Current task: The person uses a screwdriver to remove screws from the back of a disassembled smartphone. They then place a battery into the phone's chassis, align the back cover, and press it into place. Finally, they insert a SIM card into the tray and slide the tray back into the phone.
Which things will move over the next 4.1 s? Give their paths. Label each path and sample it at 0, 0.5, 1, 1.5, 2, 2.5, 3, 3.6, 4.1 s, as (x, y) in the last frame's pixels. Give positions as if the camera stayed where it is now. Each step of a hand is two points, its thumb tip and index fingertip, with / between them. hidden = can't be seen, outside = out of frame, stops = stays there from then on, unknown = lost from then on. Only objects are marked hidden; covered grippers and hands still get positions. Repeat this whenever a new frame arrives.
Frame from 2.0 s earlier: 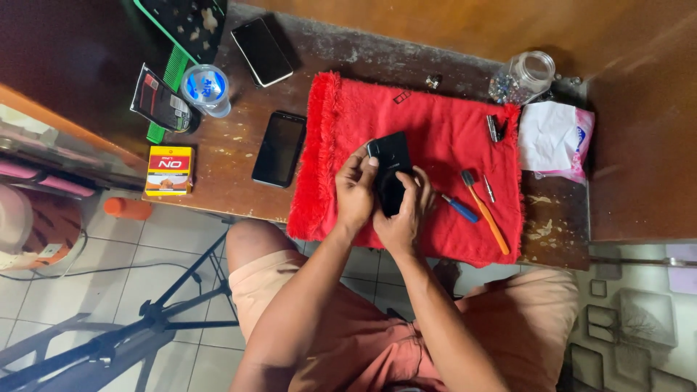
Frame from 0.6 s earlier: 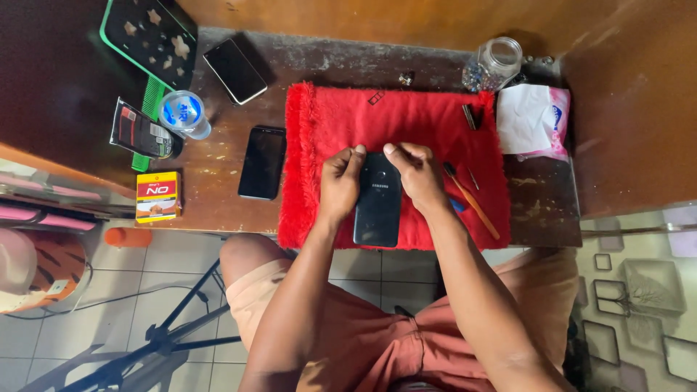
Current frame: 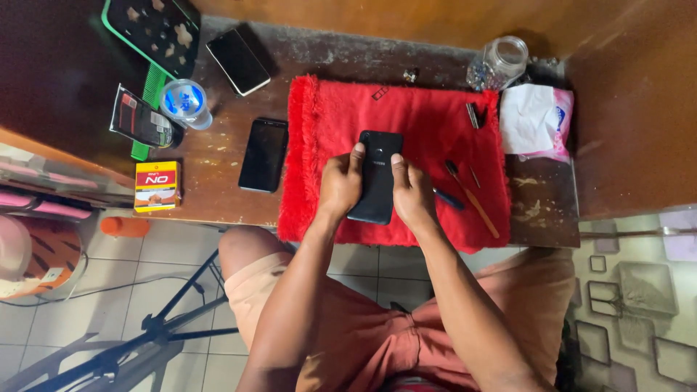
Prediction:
black Samsung smartphone: (376, 177) (369, 171) (374, 154) (364, 169) (396, 199) (370, 201) (373, 193) (366, 177) (344, 165)
left hand: (359, 149)/(367, 175) (350, 146)/(358, 166) (352, 140)/(364, 173) (340, 144)/(357, 163) (355, 146)/(389, 141) (323, 147)/(351, 173) (334, 150)/(357, 177) (383, 167)/(371, 161) (362, 172)/(347, 153)
right hand: (397, 160)/(392, 176) (383, 198)/(380, 217) (387, 187)/(384, 202) (381, 207)/(381, 220) (406, 172)/(405, 173) (393, 189)/(386, 189) (383, 207)/(385, 213) (392, 132)/(387, 152) (377, 113)/(373, 111)

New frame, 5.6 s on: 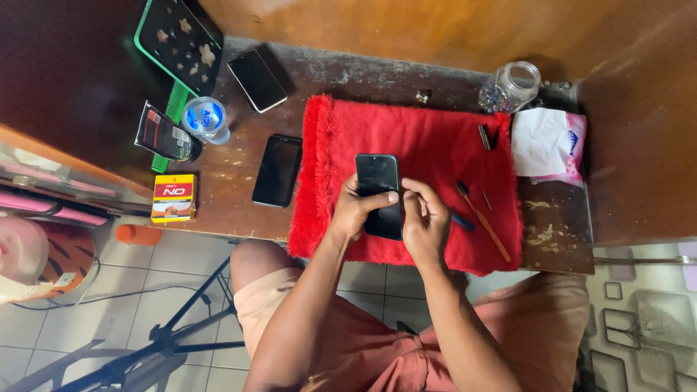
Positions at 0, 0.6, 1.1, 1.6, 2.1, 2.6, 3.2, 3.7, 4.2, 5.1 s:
black Samsung smartphone: (380, 195) (379, 190) (353, 195) (360, 210) (367, 209) (372, 209) (373, 207) (373, 208) (364, 210) (367, 209)
small SIM card tray: hidden hidden (395, 197) (380, 202) (375, 190) (380, 188) (386, 186) (386, 188) (379, 199) (369, 190)
left hand: (401, 199)/(388, 177) (396, 186)/(384, 166) (319, 161)/(341, 143) (331, 157)/(353, 182) (337, 162)/(359, 184) (342, 161)/(359, 180) (343, 162)/(359, 177) (343, 161)/(361, 176) (339, 160)/(354, 184) (337, 161)/(358, 184)
right hand: (410, 193)/(403, 182) (400, 180)/(398, 175) (399, 213)/(391, 202) (389, 206)/(389, 200) (383, 193)/(386, 185) (385, 193)/(381, 186) (394, 198)/(396, 180) (402, 189)/(395, 181) (395, 196)/(391, 195) (385, 189)/(384, 196)

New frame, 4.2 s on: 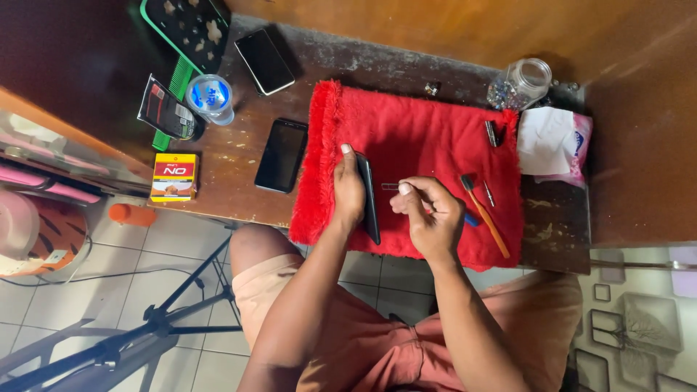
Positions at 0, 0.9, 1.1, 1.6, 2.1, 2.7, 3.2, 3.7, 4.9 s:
black Samsung smartphone: (368, 199) (371, 198) (371, 198) (373, 198) (369, 199) (352, 186) (385, 216) (411, 218) (324, 73)
left hand: (345, 148)/(359, 173) (345, 147)/(364, 173) (345, 148)/(364, 172) (344, 152)/(366, 173) (349, 151)/(370, 176) (322, 147)/(345, 164) (363, 148)/(382, 149) (387, 195)/(391, 197) (323, 97)/(318, 91)
right hand: (404, 185)/(400, 184) (393, 178)/(392, 185) (393, 179)/(393, 186) (382, 175)/(382, 186) (371, 188)/(378, 185) (363, 215)/(367, 205) (375, 238)/(380, 225) (396, 235)/(400, 230) (400, 228)/(406, 219)

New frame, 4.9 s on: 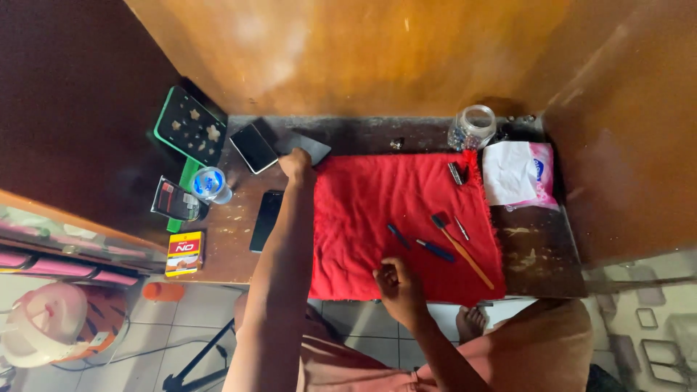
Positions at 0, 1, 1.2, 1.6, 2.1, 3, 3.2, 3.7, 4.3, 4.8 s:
black Samsung smartphone: (304, 148) (307, 132) stops
black smartphone with cracked screen: (265, 221) (265, 221) (265, 221) (278, 217) (317, 242) (371, 230) (371, 230) (356, 223) (349, 216) (352, 222)
blue-handled screwdriver: (436, 250) (436, 250) (436, 250) (436, 250) (436, 250) (436, 250) (436, 250) (436, 250) (421, 240) (418, 239)
left hand: (307, 167)/(303, 162) (308, 152)/(295, 144) (282, 201)/(259, 184) (295, 218)/(261, 191) (294, 227)/(348, 215) (363, 226)/(359, 197) (363, 226)/(358, 195) (358, 214)/(354, 208) (328, 199)/(353, 195) (342, 203)/(351, 202)
right hand: (376, 273)/(381, 264) (372, 273)/(380, 264) (369, 274)/(376, 264) (372, 273)/(380, 264) (368, 271)/(376, 263) (374, 279)/(374, 267) (375, 278)/(375, 267) (434, 231)/(431, 222) (414, 247)/(417, 232) (412, 244)/(415, 241)

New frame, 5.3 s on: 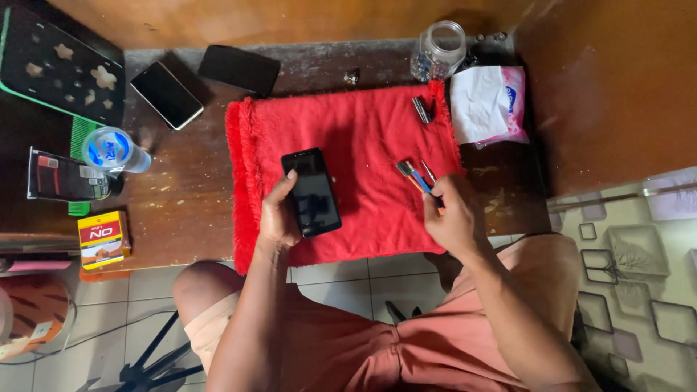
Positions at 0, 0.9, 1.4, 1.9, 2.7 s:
black smartphone with cracked screen: (311, 192) (329, 203) (336, 205) (351, 209) (350, 205)
blue plastic pry tool: (420, 181) (432, 167) (417, 173) (378, 179) (380, 179)
blue-handled screwdriver: (405, 184) (433, 164) (429, 167) (424, 172) (424, 172)
orange toothbrush: (429, 195) (433, 173) (409, 175) stops
thin metal screwdriver bit: (428, 171) (431, 153) (424, 153) hidden hidden
left hand: (301, 169)/(309, 164) (331, 178)/(331, 173) (345, 186)/(341, 176) (374, 207)/(361, 181) (375, 204)/(358, 183)
right hand: (426, 194)/(435, 197) (435, 179)/(444, 177) (411, 176)/(418, 181) (376, 188)/(383, 183) (383, 179)/(374, 180)

